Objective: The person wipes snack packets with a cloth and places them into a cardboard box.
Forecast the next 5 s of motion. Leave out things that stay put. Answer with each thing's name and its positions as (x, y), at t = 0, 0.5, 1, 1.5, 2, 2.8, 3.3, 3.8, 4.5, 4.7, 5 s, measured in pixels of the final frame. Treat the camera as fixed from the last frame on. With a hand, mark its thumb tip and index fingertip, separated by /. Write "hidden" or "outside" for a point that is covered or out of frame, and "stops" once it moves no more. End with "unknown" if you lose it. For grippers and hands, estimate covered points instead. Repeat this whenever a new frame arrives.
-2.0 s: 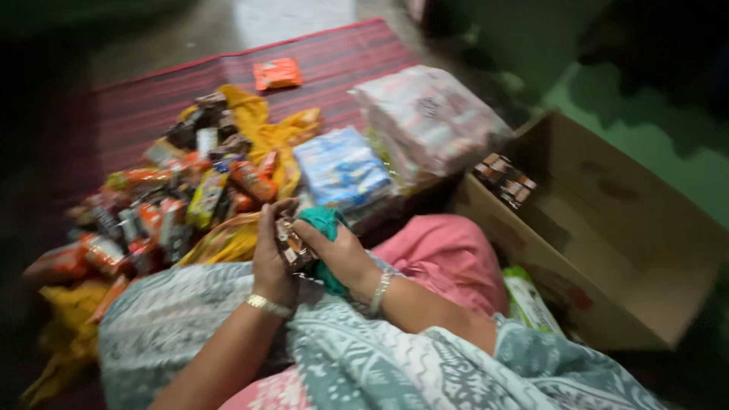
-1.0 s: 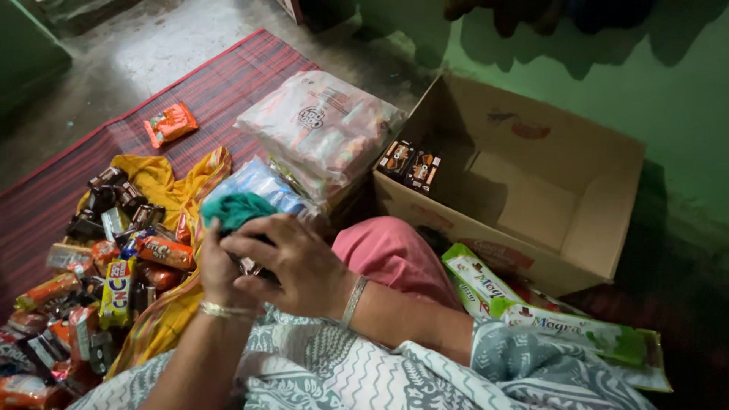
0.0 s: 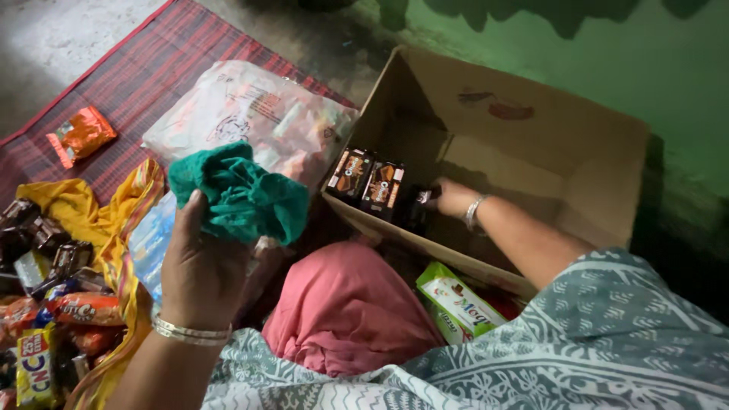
teal green cloth: (239, 194) (244, 218) (181, 277) (222, 266) (241, 248) (217, 249) (215, 257) (243, 276) outside outside outside
dark brown biscuit packet: (71, 257) (71, 257) (71, 257) (71, 257) (102, 243) (97, 250) (87, 283) (45, 351) outside outside outside
dark brown biscuit packet: hidden hidden hidden hidden hidden hidden (100, 339) outside outside outside hidden
left hand: (194, 195)/(216, 175) (203, 217)/(229, 202) (190, 277)/(168, 244) (125, 294)/(126, 285) (103, 247)/(90, 238) (107, 262)/(82, 252) (113, 292)/(72, 287) (65, 352)/(60, 343) outside/(61, 366) outside/(28, 377) outside
right hand: (426, 204)/(432, 189) (430, 184)/(443, 163) (204, 346)/(138, 282) (248, 288)/(211, 268) (252, 273)/(233, 244) (233, 277)/(206, 244) (232, 281)/(204, 253) (237, 281)/(235, 250) outside outside outside

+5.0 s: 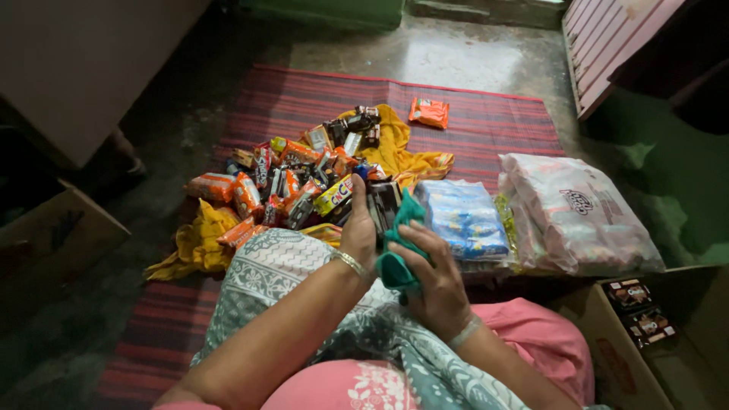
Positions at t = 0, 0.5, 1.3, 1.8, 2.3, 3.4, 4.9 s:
teal green cloth: (401, 241) (446, 211) (409, 255) (407, 207) (408, 242) (420, 256) (523, 256)
dark brown biscuit packet: (383, 207) (414, 214) (384, 204) (392, 212) (399, 218) (449, 248) (617, 371)
left hand: (350, 174)/(397, 188) (397, 184)/(410, 181) (367, 178)/(396, 179) (393, 212)/(417, 203) (375, 192)/(395, 195) (382, 215)/(416, 223) (516, 222)/(525, 212)
right hand: (406, 276)/(393, 245) (460, 198)/(450, 186) (421, 274)/(412, 232) (399, 233)/(393, 182) (406, 245)/(402, 239) (422, 239)/(445, 218) (585, 384)/(589, 369)

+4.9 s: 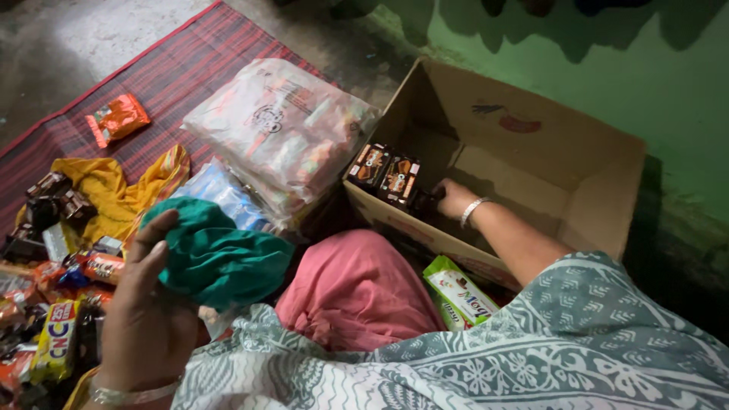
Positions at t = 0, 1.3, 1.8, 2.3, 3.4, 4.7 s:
teal green cloth: (216, 255) (254, 268) (244, 235) (9, 403) (91, 288) (117, 305)
dark brown biscuit packet: hidden (177, 303) (81, 322) hidden (54, 361) outside
left hand: (157, 247)/(171, 213) (180, 307)/(171, 289) (95, 313)/(71, 306) (21, 345)/(63, 294) outside/(6, 322) outside
right hand: (440, 207)/(437, 192) (254, 266)/(248, 248) (262, 236)/(227, 227) outside (118, 303)/(81, 279) (81, 290)/(72, 286)

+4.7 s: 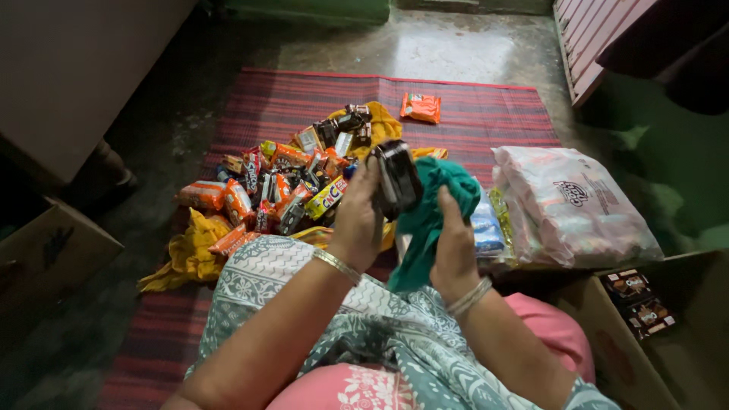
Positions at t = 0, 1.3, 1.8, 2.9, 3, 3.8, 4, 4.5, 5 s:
teal green cloth: (436, 214) (436, 208) (441, 270) (550, 307) (548, 308) (559, 305) (545, 301) (453, 264) (484, 209)
dark brown biscuit packet: (395, 179) (399, 200) (449, 234) (618, 354) (611, 346) (616, 361) hidden hidden hidden
left hand: (370, 163)/(388, 149) (379, 177)/(419, 182) (431, 206)/(446, 220) (594, 302)/(633, 302) (592, 300)/(630, 299) (589, 295)/(638, 287) (555, 293)/(601, 265) (443, 229)/(463, 241) (342, 185)/(340, 183)
right hand: (440, 192)/(425, 184) (422, 200)/(432, 183) (460, 231)/(469, 198) (620, 371)/(637, 347) (617, 365)/(635, 346) (628, 356)/(639, 344) (681, 342)/(699, 334) (426, 287)/(454, 230) (484, 220)/(482, 192)

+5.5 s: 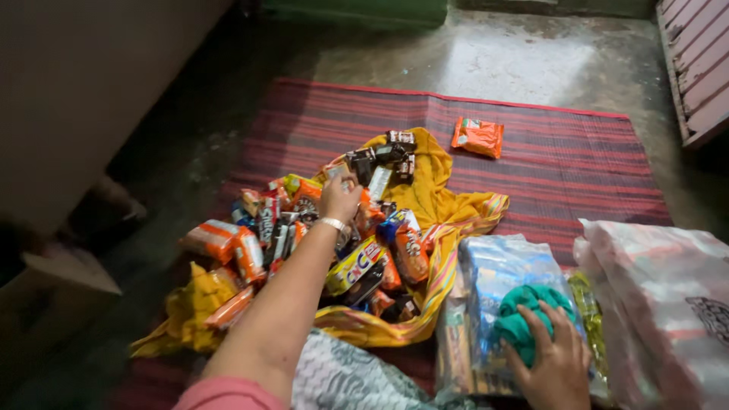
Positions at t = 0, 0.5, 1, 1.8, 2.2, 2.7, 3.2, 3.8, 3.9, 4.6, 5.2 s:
teal green cloth: (529, 319) (546, 355) (540, 349) (527, 337) (519, 321) (519, 309) (527, 304) (558, 363) (567, 374) outside outside
dark brown biscuit packet: (400, 140) (400, 140) (414, 162) (427, 191) (421, 196) (431, 193) (410, 239) (364, 267) (383, 283) (384, 306) (385, 332)
dark brown biscuit packet: (404, 166) (404, 166) hidden hidden hidden (422, 205) (397, 261) (382, 272) (379, 273) (359, 287) (359, 287)
left hand: (360, 186)/(352, 178) (410, 172)/(414, 121) (422, 181)/(417, 138) (416, 214)/(432, 173) (426, 209)/(423, 179) (423, 216)/(429, 180) (390, 274)/(410, 217) (364, 256)/(386, 255) (366, 284)/(398, 281) (383, 358)/(417, 343) (324, 358)/(373, 328)
right hand: (503, 345)/(523, 306) (518, 375)/(525, 348) unknown

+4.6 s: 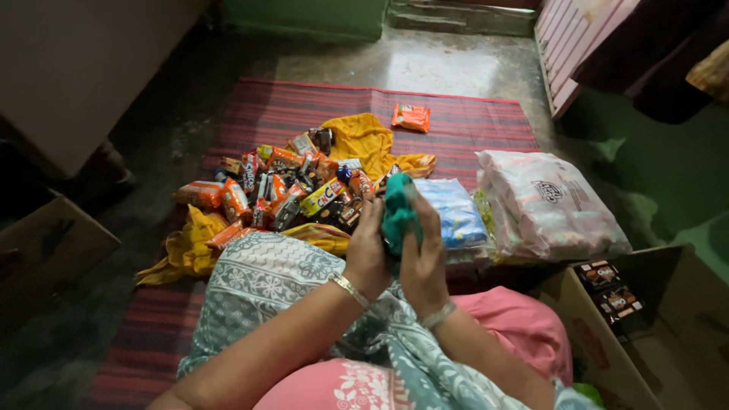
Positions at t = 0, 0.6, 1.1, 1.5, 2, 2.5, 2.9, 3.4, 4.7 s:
teal green cloth: (399, 211) (432, 238) (390, 267) (420, 218) (379, 277) (390, 243) (410, 257) (420, 269) (401, 305)
dark brown biscuit packet: (369, 203) (371, 205) (371, 212) (386, 213) (348, 207) (362, 243) (354, 248) (376, 268) (608, 335)
left hand: (375, 200)/(393, 193) (345, 184)/(368, 167) (357, 188)/(361, 175) (356, 190)/(396, 184) (334, 189)/(370, 179) (352, 224)/(380, 221) (351, 224)/(377, 218) (381, 247)/(399, 252) (397, 268)/(405, 278)
right hand: (412, 222)/(408, 194) (455, 225)/(447, 210) (392, 261)/(393, 237) (431, 224)/(429, 197) (391, 284)/(386, 258) (381, 247)/(398, 216) (415, 258)/(427, 246) (406, 304)/(435, 246) (616, 332)/(626, 331)

